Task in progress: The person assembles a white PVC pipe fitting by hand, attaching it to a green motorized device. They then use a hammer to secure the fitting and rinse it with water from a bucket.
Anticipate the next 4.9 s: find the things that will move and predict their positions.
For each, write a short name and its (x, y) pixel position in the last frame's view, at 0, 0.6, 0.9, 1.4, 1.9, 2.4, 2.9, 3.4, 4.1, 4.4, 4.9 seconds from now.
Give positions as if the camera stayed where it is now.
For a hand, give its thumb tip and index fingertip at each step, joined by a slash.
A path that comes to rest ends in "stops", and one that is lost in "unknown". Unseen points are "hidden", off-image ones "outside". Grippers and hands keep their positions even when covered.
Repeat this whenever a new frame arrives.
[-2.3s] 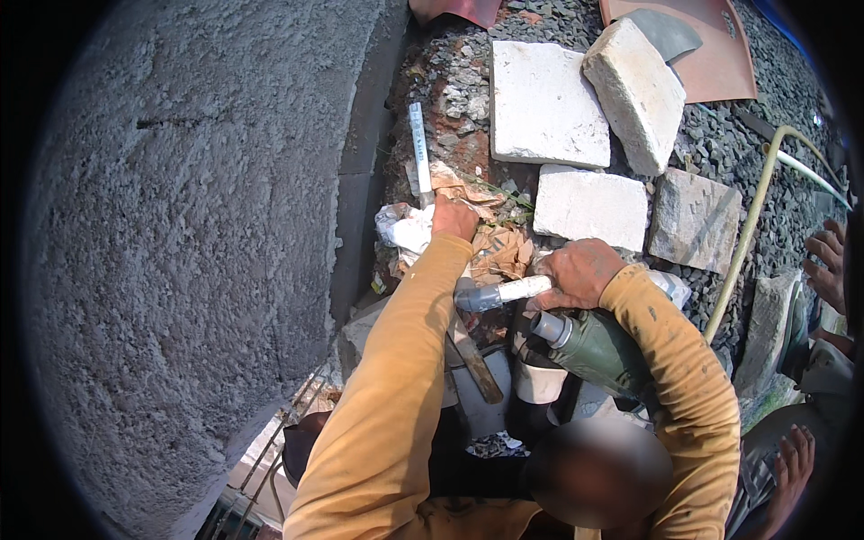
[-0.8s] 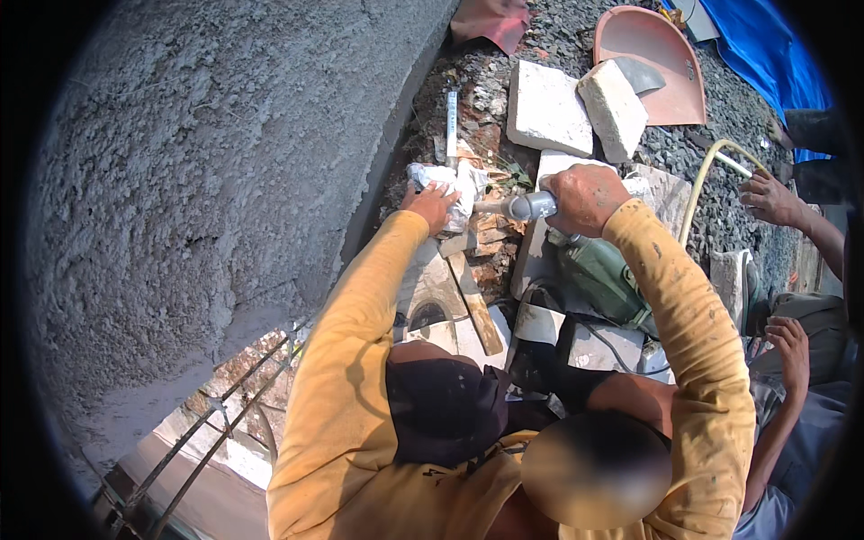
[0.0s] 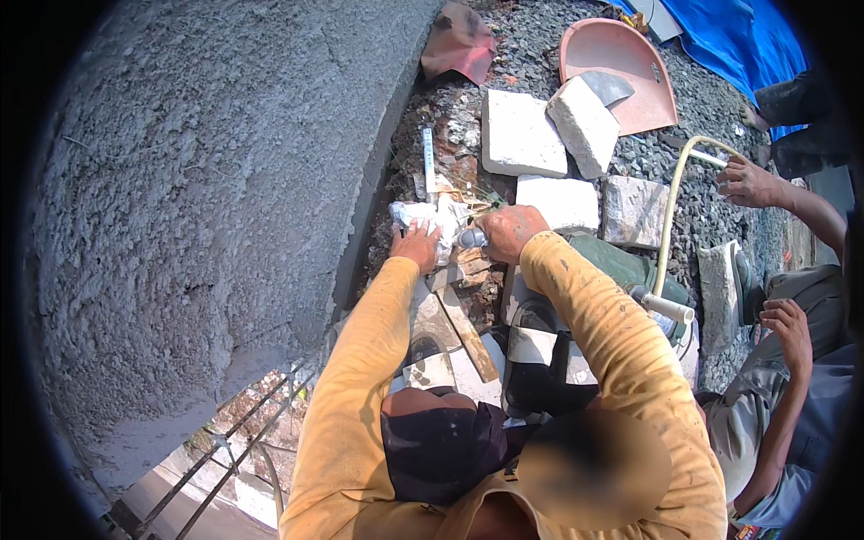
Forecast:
white PVC pipe with grey elbow: (474, 236) (474, 239) (509, 226) (479, 239) (484, 248) (616, 178) (522, 225) (476, 242) (487, 217) (657, 73) (457, 234)
right hand: (497, 237)/(496, 229) (495, 239)/(493, 237) (534, 239)/(532, 220) (496, 247)/(498, 241) (513, 249)/(512, 246) (601, 191)/(599, 148) (552, 240)/(551, 217) (494, 253)/(495, 242) (507, 207)/(500, 205) (681, 83)/(694, 47) (473, 224)/(470, 221)

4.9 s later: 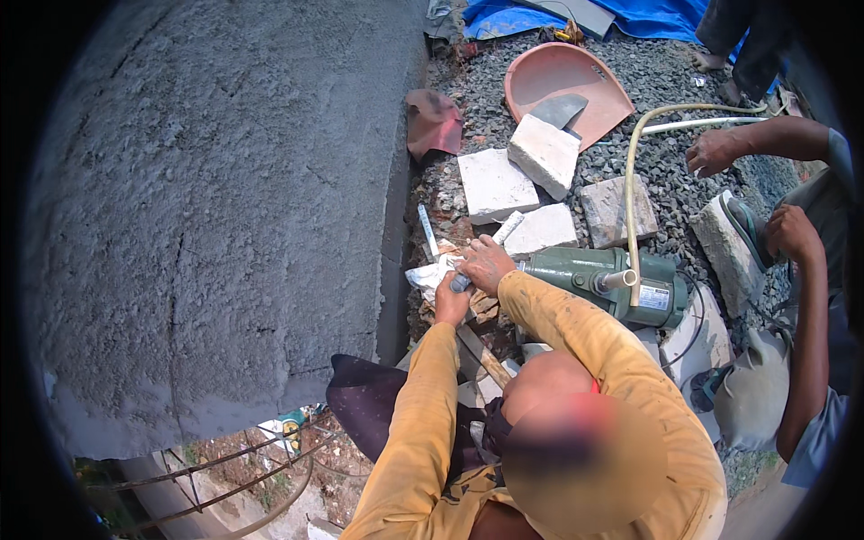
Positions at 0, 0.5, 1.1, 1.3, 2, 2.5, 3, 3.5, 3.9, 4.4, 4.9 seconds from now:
white PVC pipe with grey elbow: (462, 281) (461, 141) (458, 280) (450, 275) (455, 272) (460, 237) (463, 242) stops
left hand: (473, 285)/(464, 275) (478, 190)/(444, 177) (468, 287)/(459, 278) (468, 275)/(458, 264) (466, 279)/(457, 272) (464, 271)/(458, 268) (460, 275)/(450, 271) (463, 275)/(454, 272) (468, 274)/(458, 271) stops
right hand: (468, 269)/(467, 268) (440, 154)/(422, 139) (462, 270)/(458, 266) (459, 259)/(457, 255) (468, 260)/(461, 247) (526, 205)/(558, 192) (526, 182)/(531, 201) (511, 173)/(503, 214) (478, 180)/(504, 207) (465, 185)/(484, 198) (492, 177)/(493, 204)

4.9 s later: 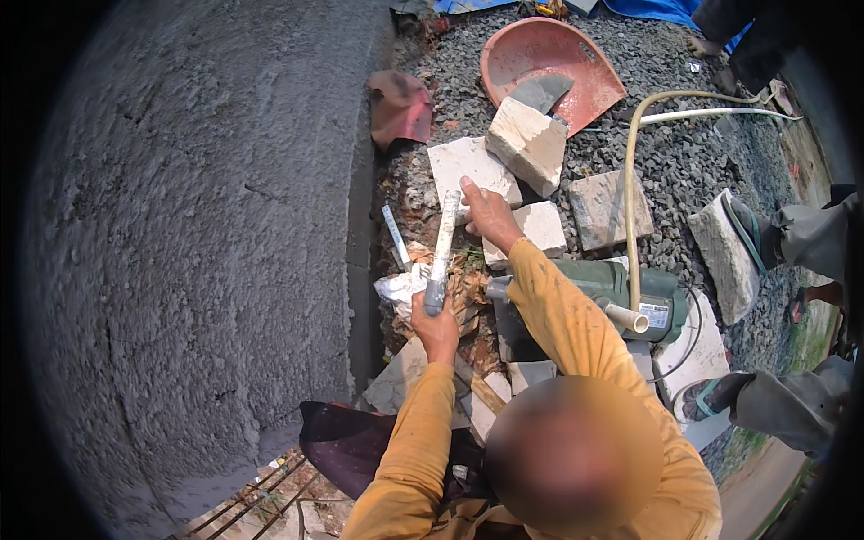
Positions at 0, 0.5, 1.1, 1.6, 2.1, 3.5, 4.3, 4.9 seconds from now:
white PVC pipe with grey elbow: (441, 256) (441, 263) (440, 257) (438, 257) (442, 261) (422, 174) (433, 219) (436, 252)
left hand: (448, 294)/(437, 291) (447, 298)/(438, 295) (437, 297)/(430, 293) (442, 299)/(432, 295) (449, 297)/(439, 294) (410, 292)/(395, 288) (430, 298)/(416, 291) (441, 296)/(433, 295)
right hand: (467, 180)/(468, 208) (442, 199)/(452, 207) (455, 193)/(461, 215) (481, 186)/(481, 208) (449, 201)/(466, 214) (402, 273)/(398, 263) (419, 277)/(414, 271) (448, 195)/(463, 168)

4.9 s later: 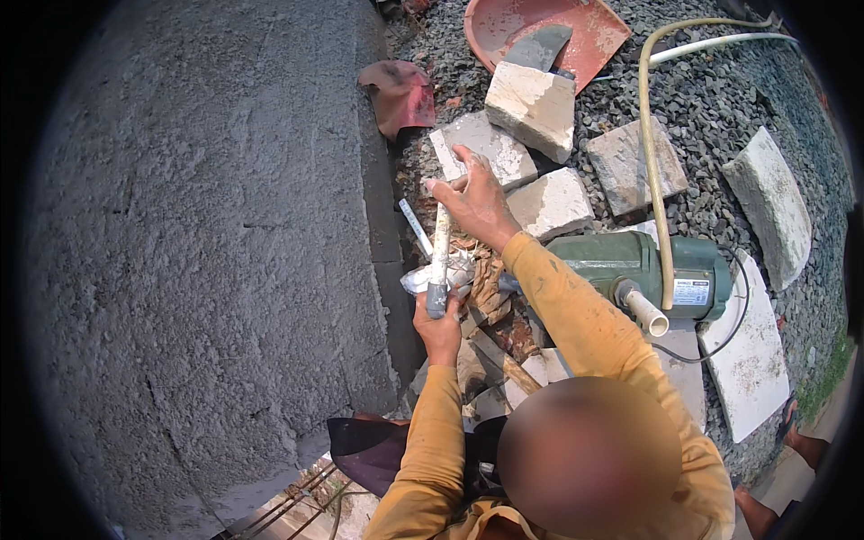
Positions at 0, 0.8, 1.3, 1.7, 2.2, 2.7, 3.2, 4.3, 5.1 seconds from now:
white PVC pipe with grey elbow: (440, 250) (437, 251) (445, 249) (438, 244) (443, 247) (446, 240) (444, 244) (459, 236) (438, 263)
hammer with wooden handle: (504, 360) (504, 360) (504, 360) (504, 360) (510, 391) (520, 293) (522, 238) (527, 135) (485, 171)
left hand: (456, 292)/(447, 292) (454, 293)/(446, 297) (454, 292)/(447, 295) (452, 283)/(450, 286) (467, 285)/(461, 290) (466, 282)/(460, 284) (464, 283)/(459, 288) (481, 279)/(473, 283) (466, 298)/(461, 302)
right hand: (438, 190)/(453, 156) (451, 197)/(434, 191) (444, 185)/(449, 175) (569, 362)/(549, 335) (486, 356)/(496, 334) (519, 320)/(514, 280) (485, 242)/(487, 234) (487, 160)/(490, 149) (487, 185)/(479, 169)

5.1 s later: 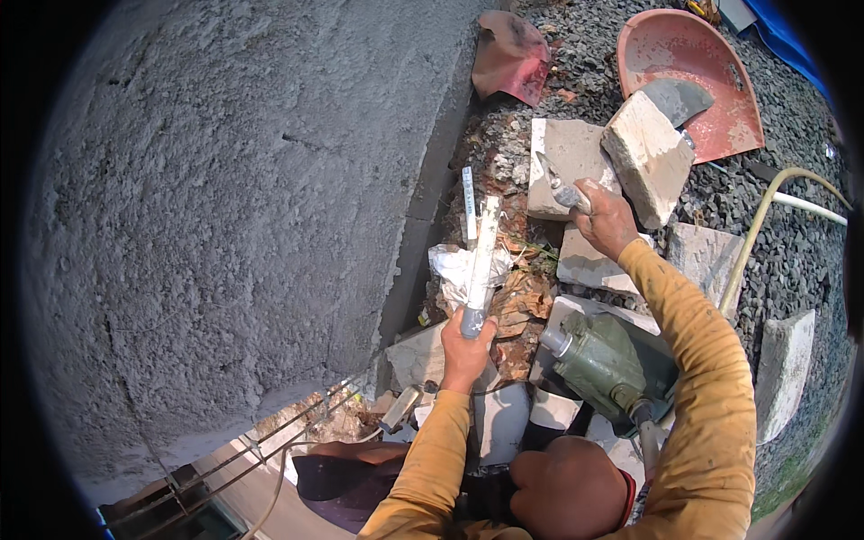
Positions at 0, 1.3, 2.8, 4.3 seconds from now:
white PVC pipe with grey elbow: (481, 267) (513, 278) (476, 276) (512, 274)
hammer with wooden handle: (574, 198) (549, 198) (515, 258) (723, 311)
right hand: (571, 215)/(571, 194) (534, 196)/(532, 182) (524, 248)/(516, 232) (714, 315)/(727, 313)

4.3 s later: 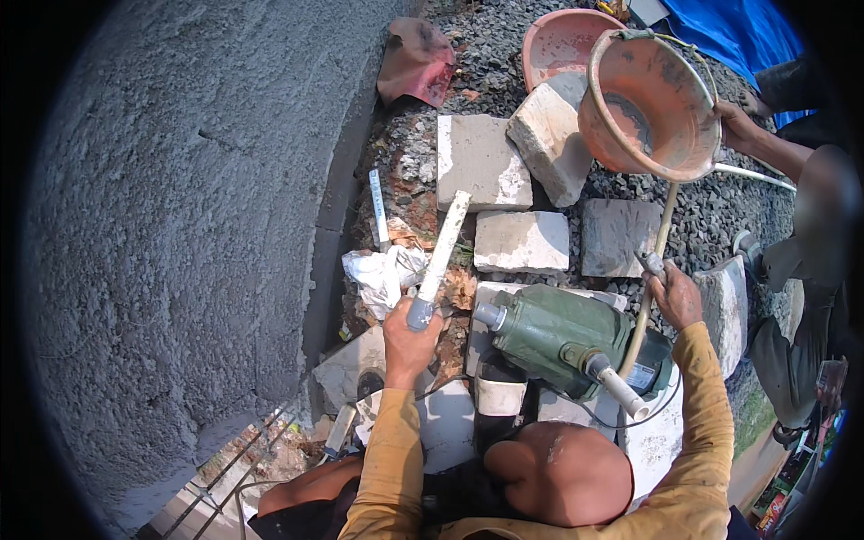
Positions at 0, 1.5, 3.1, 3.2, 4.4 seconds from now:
white PVC pipe with grey elbow: (439, 263) (382, 259) (443, 236) (454, 220) (472, 243)
orange bucket with wire handle: (651, 108) (504, 154) (500, 165) (513, 166) (517, 176)
left hand: (438, 314)/(428, 313) (386, 350)/(373, 350) (376, 304)/(387, 329) (379, 306)/(393, 332) (459, 284)/(445, 296)
right hand: (647, 274)/(658, 272) (521, 226)/(513, 226) (520, 238)/(514, 240) (524, 244)/(518, 245) (494, 177)/(493, 161)

